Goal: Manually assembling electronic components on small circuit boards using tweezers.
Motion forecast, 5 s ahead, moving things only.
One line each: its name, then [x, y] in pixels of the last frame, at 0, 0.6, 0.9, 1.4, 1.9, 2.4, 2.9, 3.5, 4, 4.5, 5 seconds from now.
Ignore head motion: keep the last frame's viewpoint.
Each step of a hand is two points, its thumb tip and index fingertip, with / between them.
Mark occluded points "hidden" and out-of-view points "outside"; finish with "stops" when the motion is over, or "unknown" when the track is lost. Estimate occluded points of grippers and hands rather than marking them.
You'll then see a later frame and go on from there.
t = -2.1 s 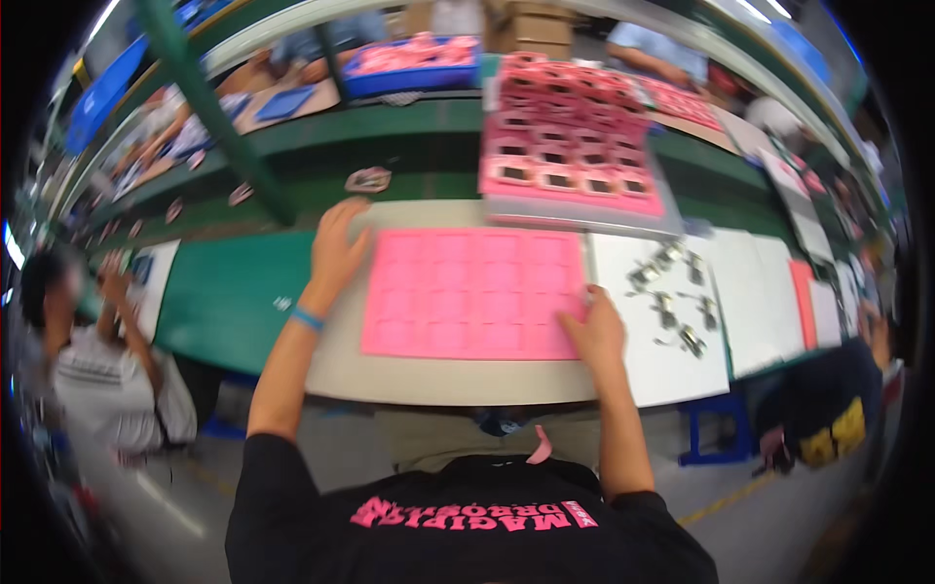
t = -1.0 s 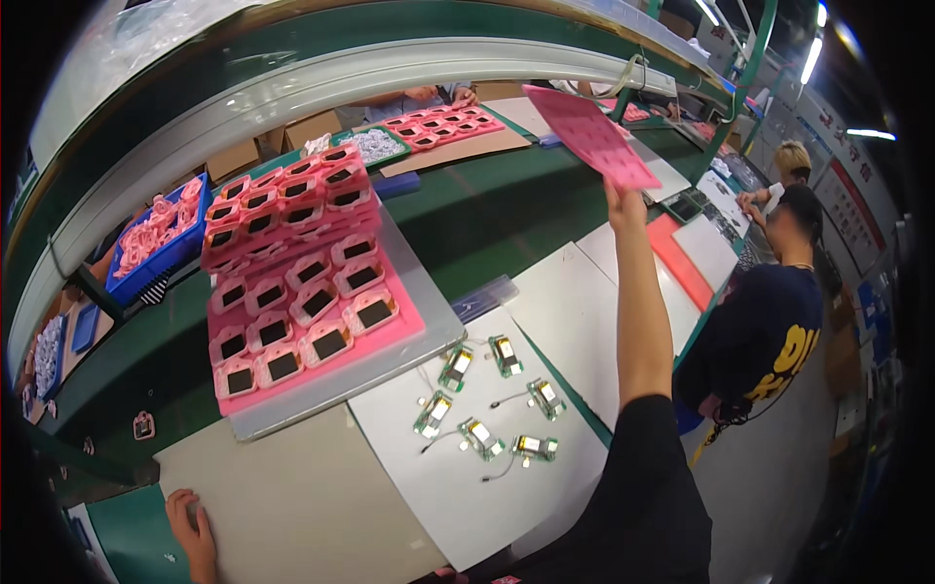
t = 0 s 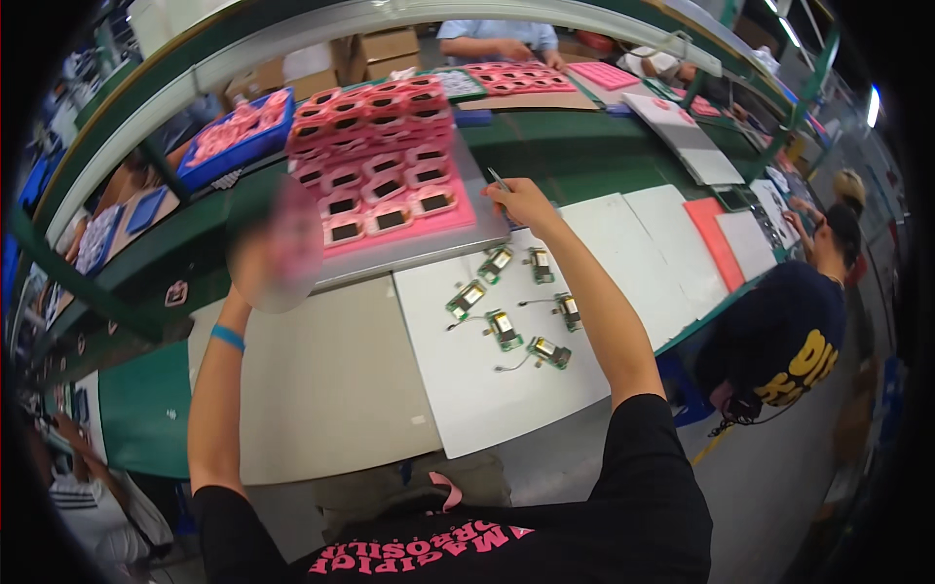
pink foam tray with casings: [386, 197] [366, 212] [336, 279] [319, 386] stops
metal tweezers: [498, 180] hidden hidden hidden [559, 357] [408, 487] [437, 439] [418, 459] [407, 449] [388, 437] [393, 439]
green circuit board with battery: [549, 352] [549, 352] [549, 352] [549, 352] [541, 376] [367, 482] [367, 419] [374, 401] [368, 401] [360, 428] [366, 427]
pink toy casing with screen: [434, 201] [430, 207] [410, 290] [385, 410] [385, 410] [385, 410] [385, 410] [385, 410] [385, 410] [381, 418] [384, 421]
pink toy casing with screen: [389, 219] [384, 227] [352, 323] [320, 426] stops
pink toy casing with screen: [345, 231] [340, 242] [304, 335] [285, 437] stops
pink toy casing with screen: [298, 244] [294, 251] [255, 339] [248, 440] stops
left hand: [275, 238]/[279, 237] [265, 227]/[274, 233] [237, 306]/[247, 300] [216, 414]/[219, 402] [399, 523]/[416, 512] [385, 480]/[396, 480] [383, 423]/[387, 437] [389, 407]/[385, 396] [385, 410]/[379, 392] [371, 438]/[378, 432] [375, 434]/[384, 435]
right hand: [490, 194]/[488, 204] [454, 184]/[455, 187] [453, 256]/[450, 250] [463, 345]/[460, 337] [536, 372]/[542, 369] [399, 498]/[392, 485] [444, 447]/[424, 448] [418, 442]/[407, 454] [405, 434]/[397, 448] [401, 451]/[401, 458] [407, 455]/[411, 457]

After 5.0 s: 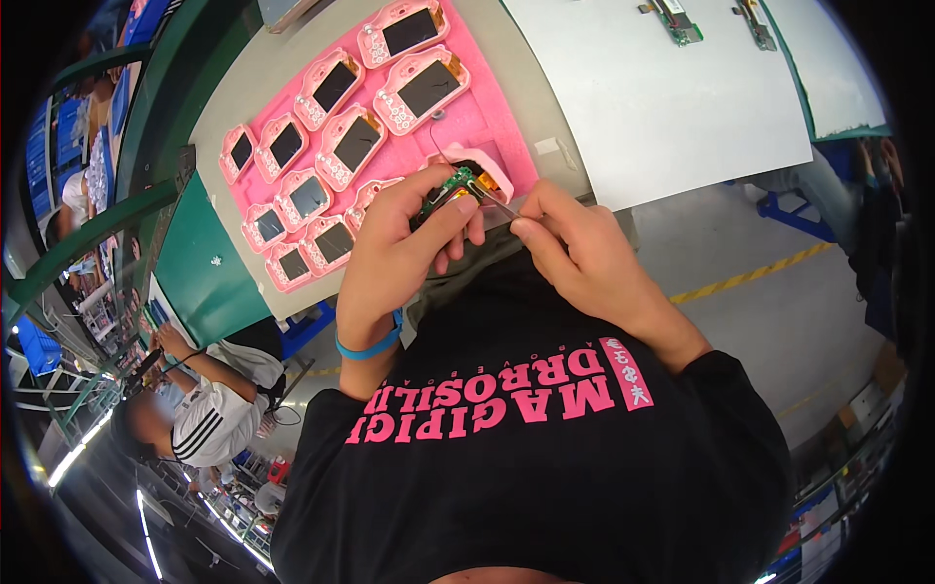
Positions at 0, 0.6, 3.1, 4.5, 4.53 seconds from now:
metal tweezers: [498, 203] [509, 200] [514, 202] [528, 189] [518, 191]
green circuit board with battery: [450, 194] [458, 193] [462, 193] [490, 179] [492, 174]
pink toy casing with screen: [479, 174] [483, 166] [482, 169] [505, 139] [507, 138]
left hand: [467, 203]/[483, 200] [471, 204]/[487, 200] [477, 201]/[493, 201] [481, 155]/[491, 142] [475, 156]/[486, 140]
right hand: [525, 229]/[532, 232] [529, 228]/[537, 223] [532, 230]/[541, 227] [553, 197]/[548, 169] [544, 195]/[536, 164]

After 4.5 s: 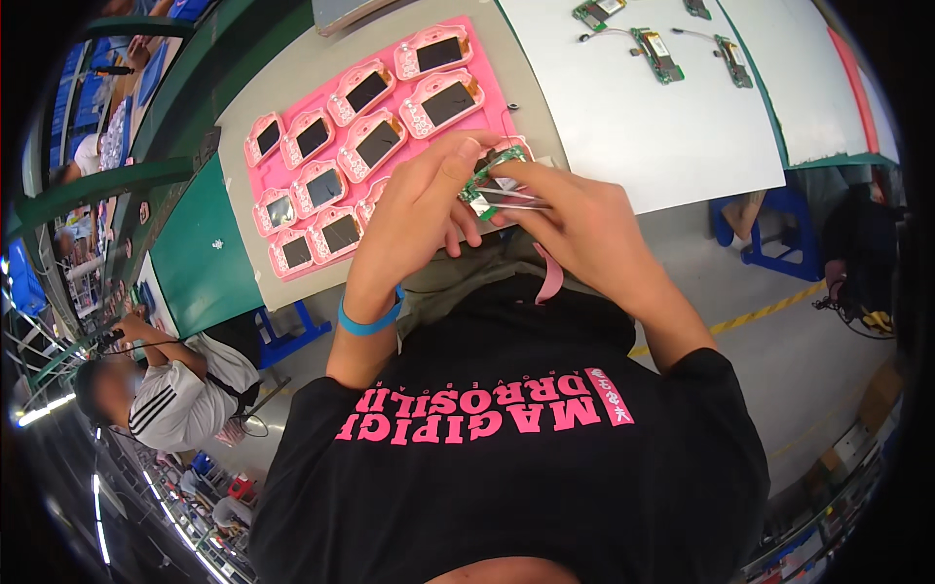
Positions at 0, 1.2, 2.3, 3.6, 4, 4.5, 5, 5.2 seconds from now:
metal tweezers: [514, 199] [520, 152] hidden [449, 240] [437, 242] [418, 243] [429, 237] [428, 240]
green circuit board with battery: [657, 55] [657, 55] [524, 227] [378, 192] [377, 196] [374, 240] [382, 234] [383, 235]
pink toy casing with screen: [371, 200] [371, 200] [371, 200] [371, 200] [371, 200] [396, 212] [407, 208] [406, 211]
left hand: [482, 158]/[491, 152] [480, 196]/[462, 139] [481, 319]/[492, 271] [410, 193]/[399, 178] [406, 198]/[395, 177] [385, 239]/[393, 230] [396, 241]/[404, 225] [398, 242]/[406, 225]
right hand: [536, 204]/[532, 176] [524, 170]/[516, 144] [521, 251]/[522, 250] [458, 246]/[446, 259] [439, 245]/[435, 260] [441, 261]/[448, 266] [450, 256]/[458, 260] [451, 259]/[458, 262]

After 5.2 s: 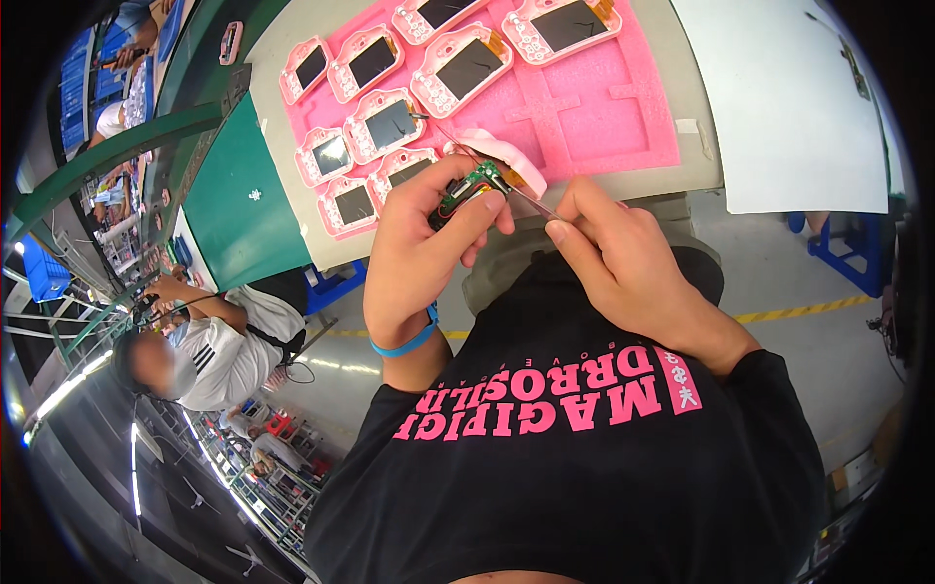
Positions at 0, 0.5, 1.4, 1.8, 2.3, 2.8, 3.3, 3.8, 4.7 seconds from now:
metal tweezers: [532, 201] [535, 202] [598, 174] [612, 140] [577, 124] [724, 112] [787, 40] outside [548, 229]
green circuit board with battery: [469, 190] [472, 191] [562, 166] [571, 140] [557, 129] [465, 128] outside outside hidden
green circuit board with battery: outside outside outside outside outside outside outside [730, 14] [366, 239]
pink toy casing with screen: [503, 161] [505, 163] [575, 132] [563, 131] [565, 125] [465, 126] outside outside hidden
left hand: [493, 201]/[502, 180] [498, 203]/[505, 189] [532, 118]/[576, 109] [507, 162]/[527, 113] [546, 173]/[527, 91] [434, 164]/[395, 91] [323, 27]/outside [605, 315]/[641, 265] [416, 216]/[424, 246]
right hand: [560, 228]/[569, 234] [566, 229]/[577, 232] [607, 196]/[600, 155] [598, 173]/[592, 137] [587, 149]/[588, 120] [685, 136]/[691, 113] [777, 46]/[770, 39] [747, 44]/[723, 1] [548, 251]/[531, 236]

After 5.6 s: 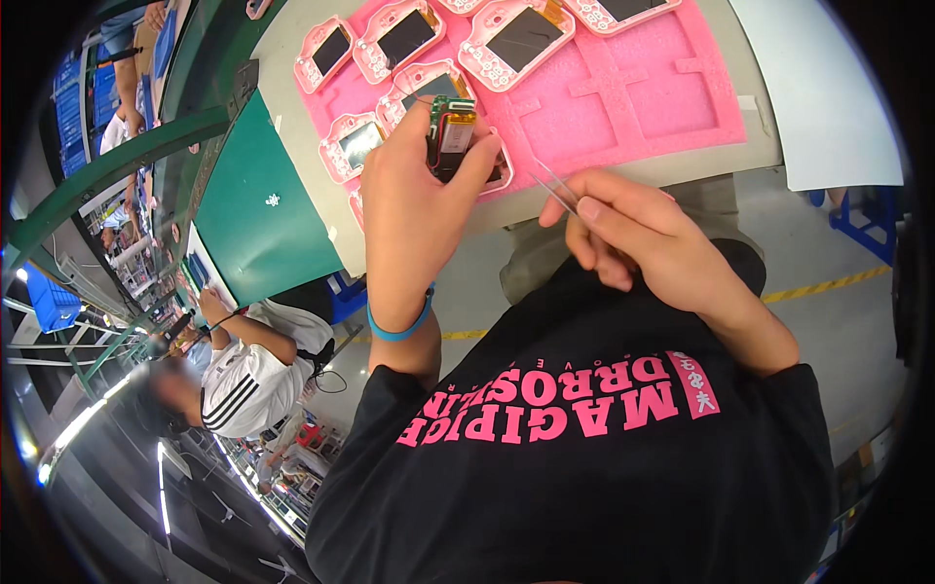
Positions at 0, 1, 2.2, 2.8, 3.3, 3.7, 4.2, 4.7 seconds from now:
metal tweezers: [561, 190] [529, 228] [526, 194] [527, 194] [530, 193] [530, 200] [536, 198] [538, 196]
green circuit board with battery: [451, 133] [433, 146] [461, 191] [468, 193] [472, 192] [471, 197] [477, 198] [480, 195]
left hand: [491, 149]/[471, 136] [476, 151]/[457, 127] [485, 207]/[492, 181] [494, 206]/[499, 190] [494, 207]/[501, 193] [496, 210]/[501, 194] [500, 215]/[507, 196] [503, 211]/[510, 195]
right hand: [580, 210]/[551, 218] [523, 220]/[521, 243] [550, 225]/[559, 232] [555, 218]/[567, 227] [557, 221]/[570, 229] [558, 227]/[569, 232] [565, 227]/[574, 231] [566, 222]/[577, 225]

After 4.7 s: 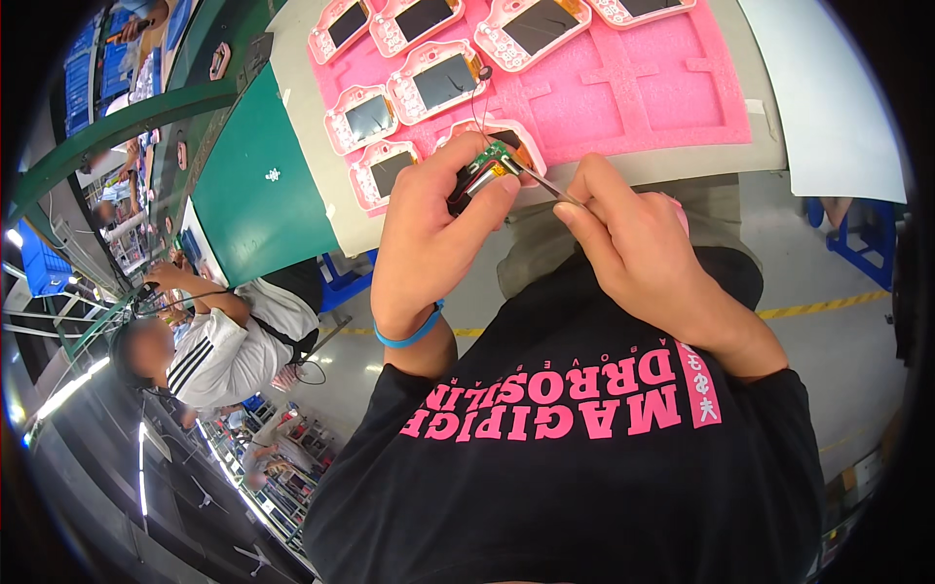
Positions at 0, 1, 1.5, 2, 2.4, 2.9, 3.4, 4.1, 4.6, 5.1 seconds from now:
metal tweezers: [542, 181] [553, 196] [541, 190] [544, 138] [547, 122] [689, 133] [784, 150] hidden hidden [656, 166]
green circuit board with battery: [484, 171] [488, 175] [505, 193] [515, 146] [505, 137] [334, 16] outside stops
pink toy casing with screen: [507, 150] [513, 152] [528, 131] [512, 131] [512, 127] [336, 16] outside stops
pink toy casing with screen: [384, 174] [384, 174] [384, 174] [384, 174] [384, 174] [384, 174] [384, 174] [382, 174] [570, 113] [574, 106]
left hand: [506, 193]/[513, 179] [515, 179]/[520, 183] [486, 135]/[523, 108] [503, 173]/[473, 100] [520, 171]/[485, 95] [337, 61]/[304, 21] [304, 25]/[282, 3] [386, 204]/[380, 201] [564, 152]/[567, 143] [614, 177]/[624, 162]
right hand: [568, 209]/[579, 212] [568, 218]/[580, 223] [585, 183]/[563, 150] [563, 151]/[550, 118] [556, 142]/[549, 112] [647, 154]/[652, 120] [754, 141]/[756, 139] unknown

